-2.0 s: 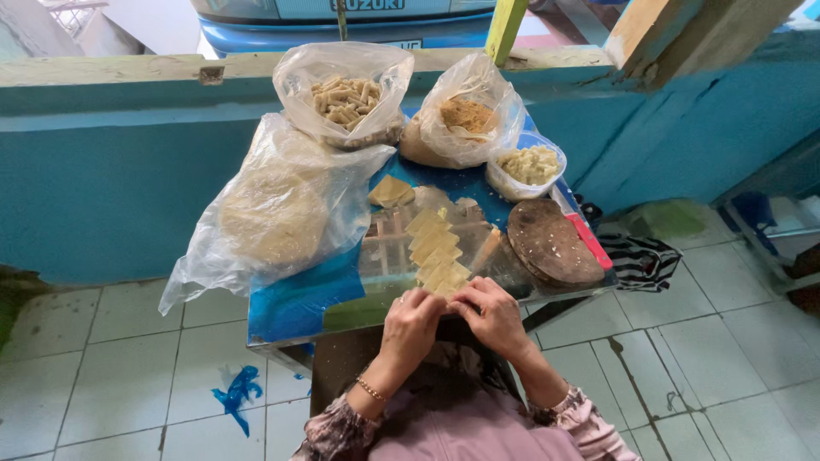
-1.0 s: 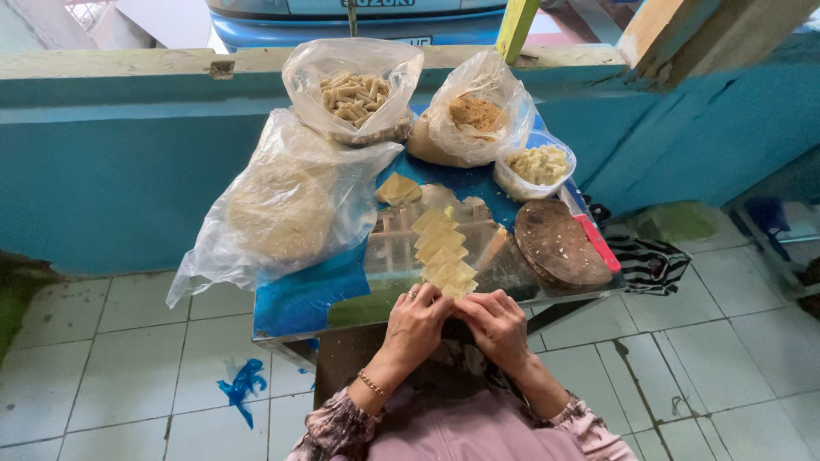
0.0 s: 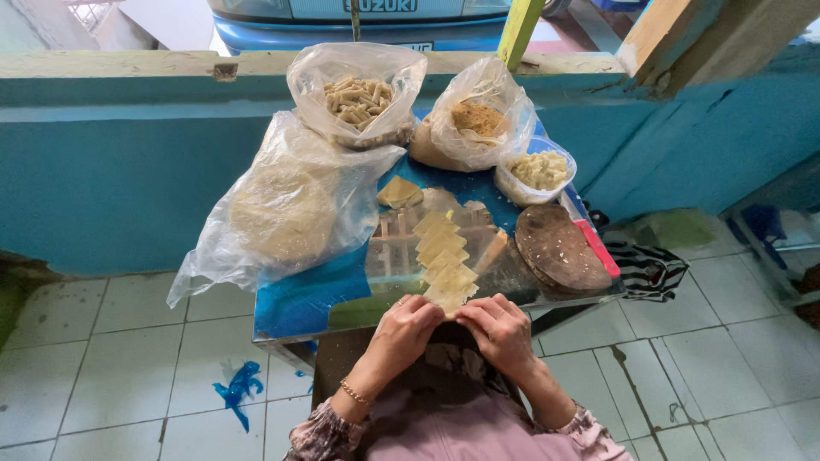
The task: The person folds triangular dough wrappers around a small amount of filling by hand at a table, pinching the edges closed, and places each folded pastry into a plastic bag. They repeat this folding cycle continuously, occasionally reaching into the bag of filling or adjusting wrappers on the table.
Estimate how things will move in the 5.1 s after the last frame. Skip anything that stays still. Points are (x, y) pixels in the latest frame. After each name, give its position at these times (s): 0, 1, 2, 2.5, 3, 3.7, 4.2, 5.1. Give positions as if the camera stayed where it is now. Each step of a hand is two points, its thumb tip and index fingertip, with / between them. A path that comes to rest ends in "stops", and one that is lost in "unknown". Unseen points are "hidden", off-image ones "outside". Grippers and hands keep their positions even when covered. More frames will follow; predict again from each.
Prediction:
small pale plastic spoon: (480, 138) (480, 138) (480, 138) (480, 138) (480, 138) (480, 138) (484, 126) (499, 127)
right hand: (461, 318)/(462, 312) (460, 318)/(460, 307) (454, 318)/(454, 303) (455, 327)/(466, 310) (449, 333)/(459, 312) (478, 96)/(484, 99) (490, 121)/(490, 123) (516, 121)/(518, 126)

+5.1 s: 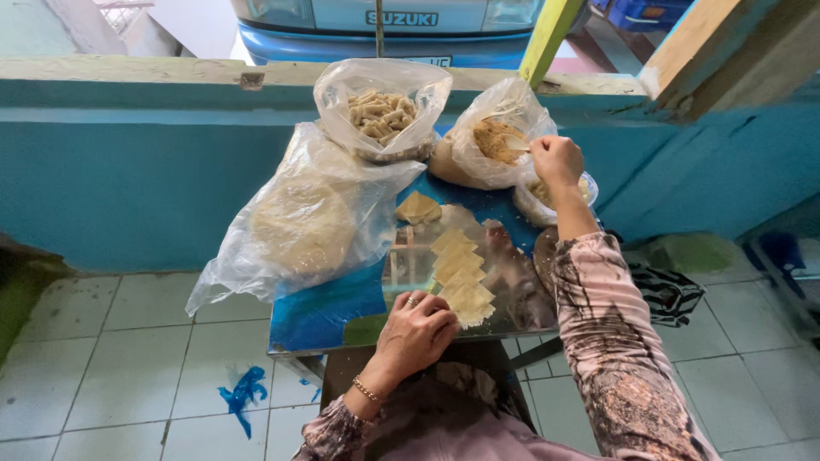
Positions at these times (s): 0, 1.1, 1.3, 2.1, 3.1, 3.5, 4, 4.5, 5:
small pale plastic spoon: (518, 145) (483, 295) (482, 294) (490, 285) (502, 159) stops
left hand: (456, 327)/(451, 325) (451, 322)/(459, 304) (452, 322)/(462, 303) (440, 310)/(433, 306) (448, 308)/(441, 306) (456, 313)/(452, 308) (443, 319)/(453, 311) (442, 336)/(452, 326) (449, 325)/(444, 317)
right hand: (533, 139)/(535, 144) (495, 303)/(489, 286) (490, 310)/(493, 286) (512, 274)/(509, 270) (484, 307)/(490, 301) (478, 312)/(482, 301) (472, 323)/(468, 303) (471, 336)/(466, 325) (462, 330)/(461, 322)

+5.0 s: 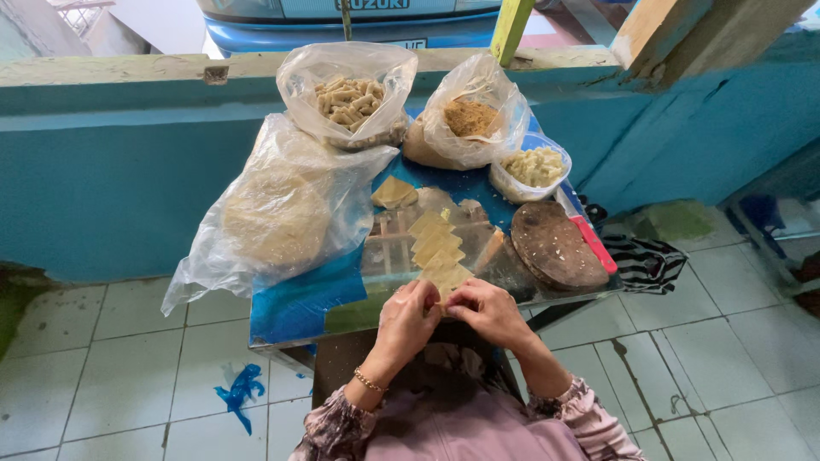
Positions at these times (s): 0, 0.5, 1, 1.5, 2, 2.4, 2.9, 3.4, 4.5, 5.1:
right hand: (450, 311)/(449, 304) (452, 312)/(454, 303) (451, 306)/(454, 301) (452, 305)/(454, 299) (452, 307)/(453, 300) (454, 310)/(454, 304) (445, 319)/(450, 295) (446, 310)/(448, 285) (493, 133)/(492, 131) (484, 122)/(478, 123)

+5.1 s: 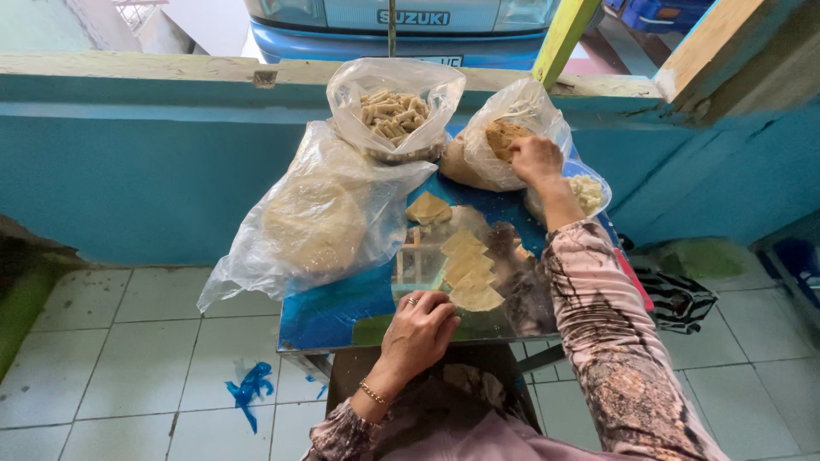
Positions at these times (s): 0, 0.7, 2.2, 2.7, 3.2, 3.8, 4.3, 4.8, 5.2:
small pale plastic spoon: (512, 149) (510, 149) (485, 279) (485, 281) (518, 201) (515, 155) stops
left hand: (456, 320)/(452, 310) (452, 315)/(450, 309) (455, 306)/(467, 285) (459, 307)/(473, 291) (444, 297)/(436, 295) (449, 294)/(443, 293) (450, 299)/(447, 287) (459, 301)/(460, 299) (452, 304)/(459, 296)
right hand: (516, 144)/(511, 144) (510, 146)/(508, 146) (498, 284)/(491, 276) (499, 286)/(491, 276) (538, 203)/(530, 199) (499, 242)/(500, 242) (487, 293)/(489, 285) (476, 309)/(475, 287) (479, 308)/(470, 290)

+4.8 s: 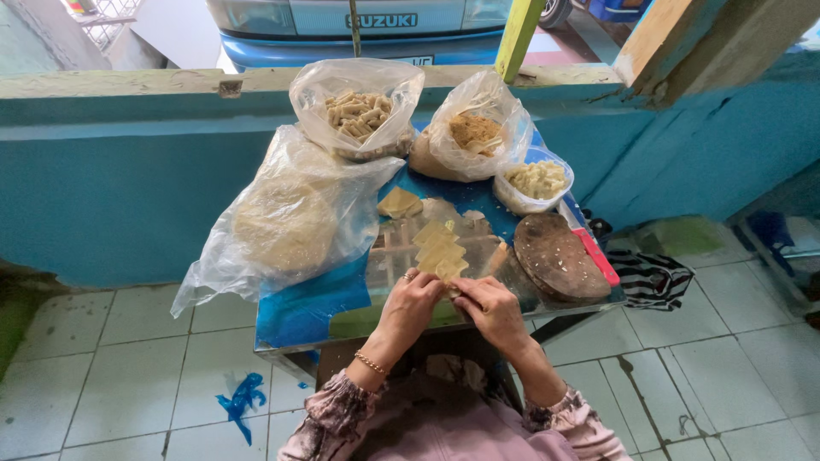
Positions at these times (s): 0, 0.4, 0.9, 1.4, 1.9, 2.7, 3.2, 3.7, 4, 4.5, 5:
triangular dough wrapper: (450, 289) (444, 285) (446, 283) (446, 296) (444, 297) (447, 301) (446, 299) (449, 298) (441, 297) (439, 234) hidden
left hand: (441, 293)/(442, 291) (434, 297)/(440, 288) (439, 288)/(443, 284) (438, 305)/(438, 304) (442, 322)/(445, 313) (443, 312)/(437, 314) (445, 311)/(440, 308) (442, 309)/(444, 303) (432, 296)/(436, 283) (432, 292)/(429, 276) (437, 301)/(435, 295)
right hand: (458, 300)/(455, 277) (461, 298)/(451, 281) (455, 289)/(448, 275) (455, 307)/(452, 303) (458, 316)/(451, 305) (455, 315)/(454, 307) (453, 309)/(454, 303) (458, 304)/(454, 298) (450, 322)/(450, 292) (450, 241)/(447, 229) (489, 111)/(493, 116)

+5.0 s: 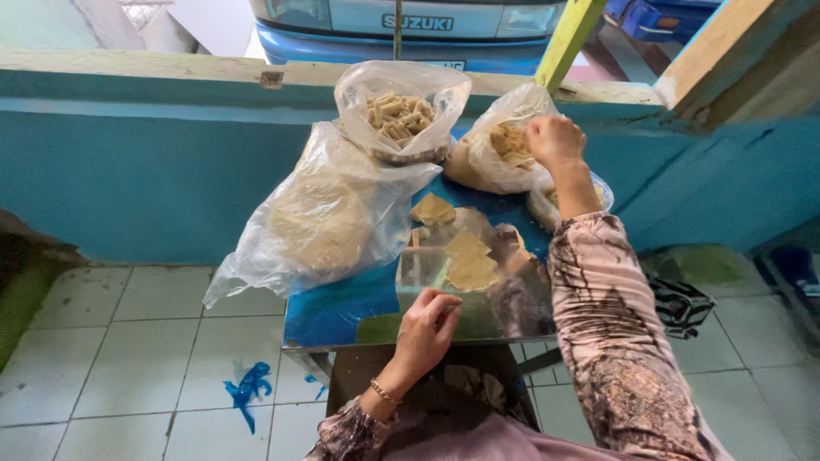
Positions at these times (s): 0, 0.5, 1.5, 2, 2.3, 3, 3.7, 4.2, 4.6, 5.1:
small pale plastic spoon: (516, 158) (520, 155) (480, 263) (480, 268) (484, 268) (520, 147) (514, 159) stops
triangular dough wrapper: (473, 277) (473, 277) (473, 277) (473, 277) (473, 277) (473, 277) (470, 274) (470, 274) (471, 295) (472, 294)
left hand: (457, 310)/(456, 304) (453, 312)/(455, 308) (449, 281)/(472, 262) (446, 284)/(467, 265) (445, 279)/(450, 271) (448, 279)/(438, 277) (449, 274)/(440, 271) (451, 265)/(446, 260) (454, 293)/(451, 290) (458, 308)/(460, 294)
right hand: (523, 122)/(527, 127) (522, 148)/(521, 149) (484, 263)/(485, 257) (496, 269)/(484, 259) (502, 268)/(489, 259) (523, 139)/(525, 133) (483, 273)/(490, 266) (483, 262)/(486, 259) (478, 294)/(481, 289) (471, 314)/(472, 294)

